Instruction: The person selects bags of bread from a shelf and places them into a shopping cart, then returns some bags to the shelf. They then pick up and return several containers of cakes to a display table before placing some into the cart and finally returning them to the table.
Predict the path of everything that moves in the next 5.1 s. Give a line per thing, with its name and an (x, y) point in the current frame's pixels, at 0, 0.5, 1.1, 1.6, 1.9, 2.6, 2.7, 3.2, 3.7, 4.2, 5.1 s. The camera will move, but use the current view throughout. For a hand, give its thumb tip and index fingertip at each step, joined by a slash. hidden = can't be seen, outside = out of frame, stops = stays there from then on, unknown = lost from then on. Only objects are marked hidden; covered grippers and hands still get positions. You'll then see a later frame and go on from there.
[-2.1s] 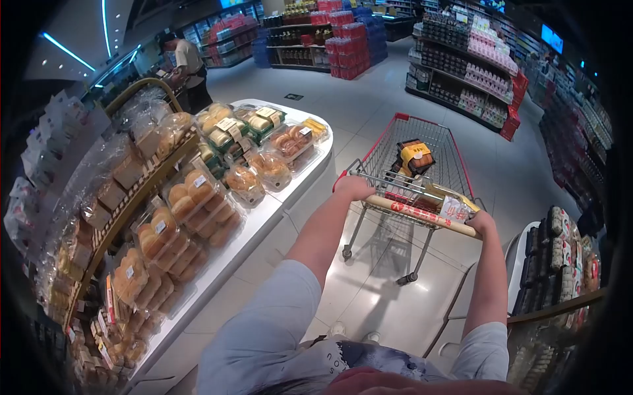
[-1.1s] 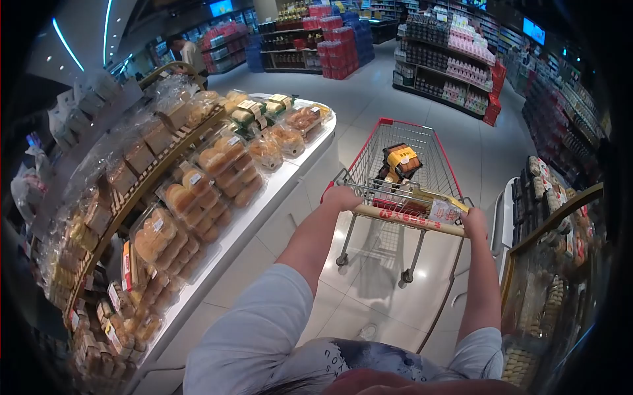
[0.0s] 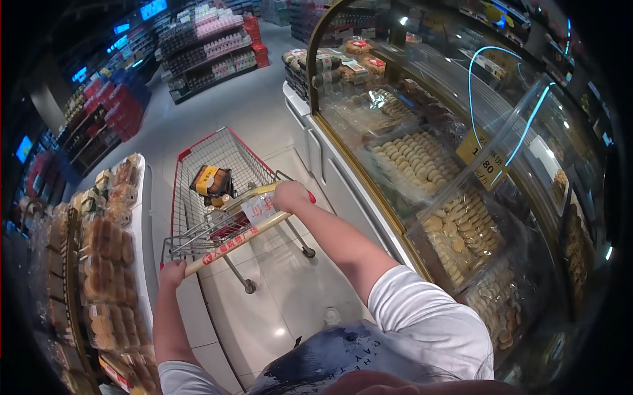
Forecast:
metal shopping cart with red trim: (226, 196) (239, 260) (277, 327) (324, 378) outside outside outside outside outside hidden hidden
left hand: (183, 262)/(183, 269) (204, 325)/(205, 326) (236, 384)/(234, 382) outside outside outside outside outside unknown
right hand: (276, 200)/(283, 198) (313, 262)/(320, 255) (351, 327)/(359, 319) (384, 365)/(390, 356) (395, 381)/(401, 372) outside outside outside outside outside unknown

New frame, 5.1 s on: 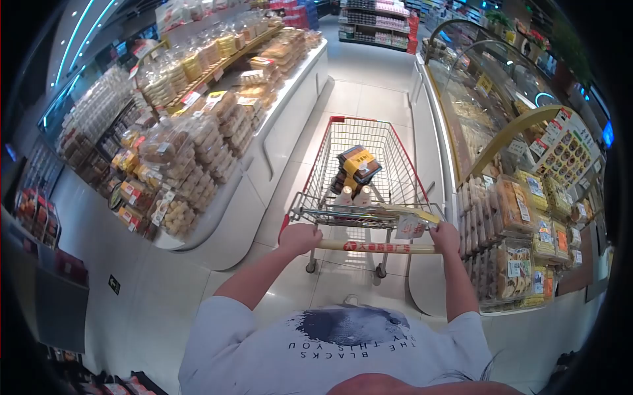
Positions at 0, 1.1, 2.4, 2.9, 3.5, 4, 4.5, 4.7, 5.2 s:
metal shopping cart with red trim: (363, 180) (353, 263) (281, 332) (300, 345) (305, 360) (280, 347) (261, 266) stops
black cake box with yellow label: (360, 163) (360, 163) (360, 163) (360, 163) (360, 163) (360, 163) (360, 163) (310, 306) (308, 307)
left hand: (317, 232)/(310, 239) (320, 345)/(312, 342) outside outside outside (211, 374)/(213, 362) (213, 353)/(217, 341) (230, 330)/(236, 317) (285, 291)/(285, 292)
right hand: (433, 229)/(438, 231) (445, 304)/(450, 307) (403, 381)/(405, 386) (423, 375)/(424, 378) (419, 391)/(434, 389) outside (326, 317)/(348, 313) (328, 302)/(333, 303) (329, 302)/(331, 300)

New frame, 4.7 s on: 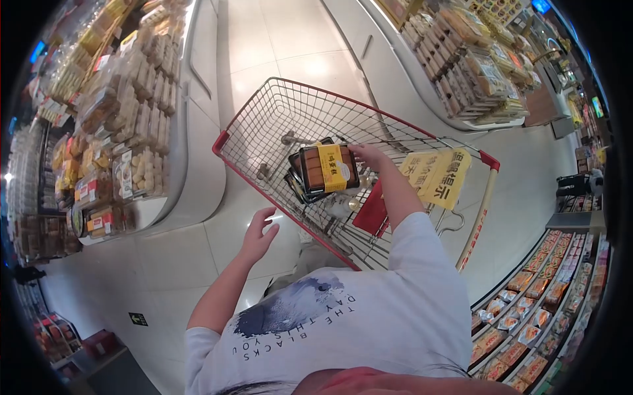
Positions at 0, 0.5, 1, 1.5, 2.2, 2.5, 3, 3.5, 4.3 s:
black cake box with yellow label: (329, 167) (330, 160) (344, 155) (287, 147) (130, 293) (107, 267) (79, 243) (57, 243) (44, 211)
black cake box with yellow label: (313, 180) (310, 175) (313, 166) (225, 187) (150, 332) (130, 309) (109, 293) (91, 295) (61, 241)
left hand: (278, 226)/(274, 209) (298, 163)/(298, 166) (308, 162)/(299, 164) (208, 203)/(207, 200) (150, 352)/(152, 348) (126, 329)/(130, 326) (102, 313)/(107, 310) (85, 311)/(88, 307) (54, 245)/(54, 243)
right hand: (348, 147)/(350, 151) (348, 147)/(347, 148) (367, 141)/(357, 143) (327, 116)/(302, 117) (129, 251)/(130, 256) (108, 228)/(110, 235) (83, 212)/(86, 217) (61, 214)/(64, 216) (53, 193)/(55, 186)

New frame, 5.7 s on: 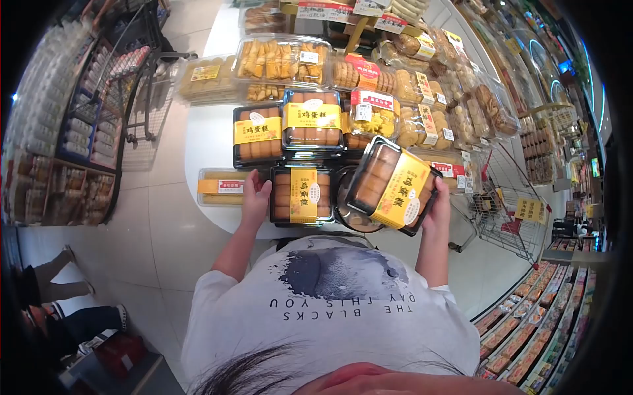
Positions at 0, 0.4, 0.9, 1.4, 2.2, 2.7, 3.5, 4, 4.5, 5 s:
black cake box with yellow label: (394, 185) (292, 176) (244, 125) (255, 121) stops
black cake box with yellow label: hidden hidden hidden hidden (493, 199) (493, 199) (493, 199) (492, 199) (483, 203) (508, 218)
left hand: (271, 183)/(260, 169) (256, 184)/(260, 168) (216, 124)/(224, 128) (214, 121)/(222, 124) (464, 244)/(475, 223) (488, 251)/(497, 239) (517, 212)/(516, 203) (510, 199)/(503, 189) (502, 197)/(494, 194) (497, 197)/(491, 187)
right hand: (438, 178)/(419, 168) (331, 147)/(324, 140) (388, 171)/(384, 169) (421, 215)/(416, 214) (461, 301)/(458, 299) (479, 291)/(476, 289) (475, 302)/(469, 301) (535, 242)/(532, 236) (519, 209)/(513, 211) (530, 209)/(525, 208)

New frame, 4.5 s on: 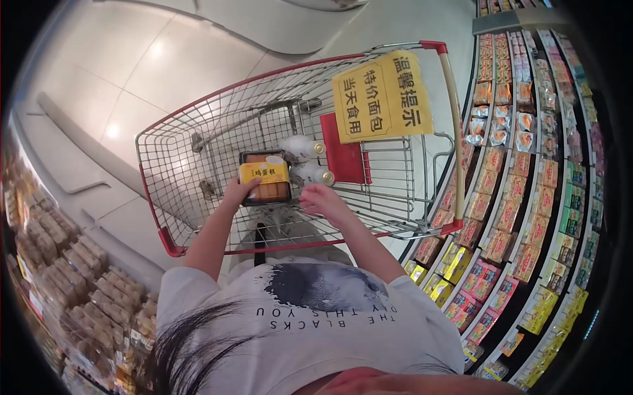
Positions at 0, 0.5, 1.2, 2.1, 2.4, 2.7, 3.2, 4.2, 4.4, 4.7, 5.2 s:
black cake box with yellow label: (265, 177) (316, 185) (341, 135) (251, 342) (253, 362) (247, 370) (232, 389) (147, 383) (140, 374) (138, 372) (152, 370)
black cake box with yellow label: hidden (260, 173) (245, 181) (296, 374) (295, 387) (281, 388) outside outside outside outside outside
left hand: (259, 180)/(248, 179) (254, 184)/(234, 171) (243, 198)/(225, 198) (286, 387)/(281, 379) outside/(285, 391) outside/(276, 390) outside outside outside outside outside
right hand: (302, 194)/(303, 188) (328, 182)/(326, 162) (371, 144)/(348, 137) (262, 375)/(262, 371) (263, 394)/(264, 389) outside/(253, 394) outside outside outside outside outside

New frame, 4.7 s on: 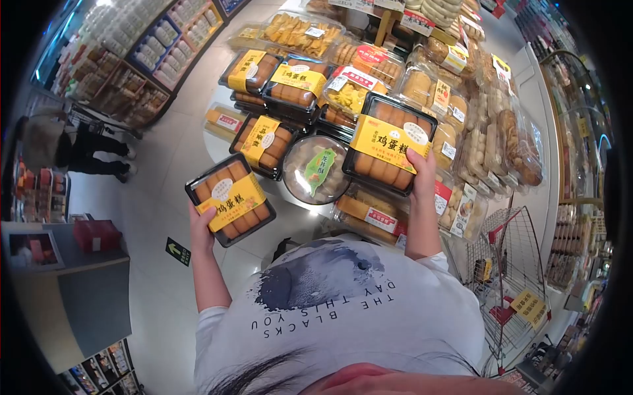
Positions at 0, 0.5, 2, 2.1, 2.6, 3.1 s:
black cake box with yellow label: (390, 144) (421, 184) (327, 80) stops
black cake box with yellow label: (229, 199) (246, 132) (260, 137) stops
left hand: (212, 207)/(202, 188) (231, 118)/(238, 110) (226, 76)/(225, 74) (218, 78)/(216, 77) (262, 93)/(254, 64) (391, 303)/(414, 300)
right hand: (410, 150)/(413, 137) (431, 186)/(438, 174) (322, 82)/(342, 84) (335, 114)/(350, 114) (399, 282)/(403, 281) (375, 348)/(376, 346)

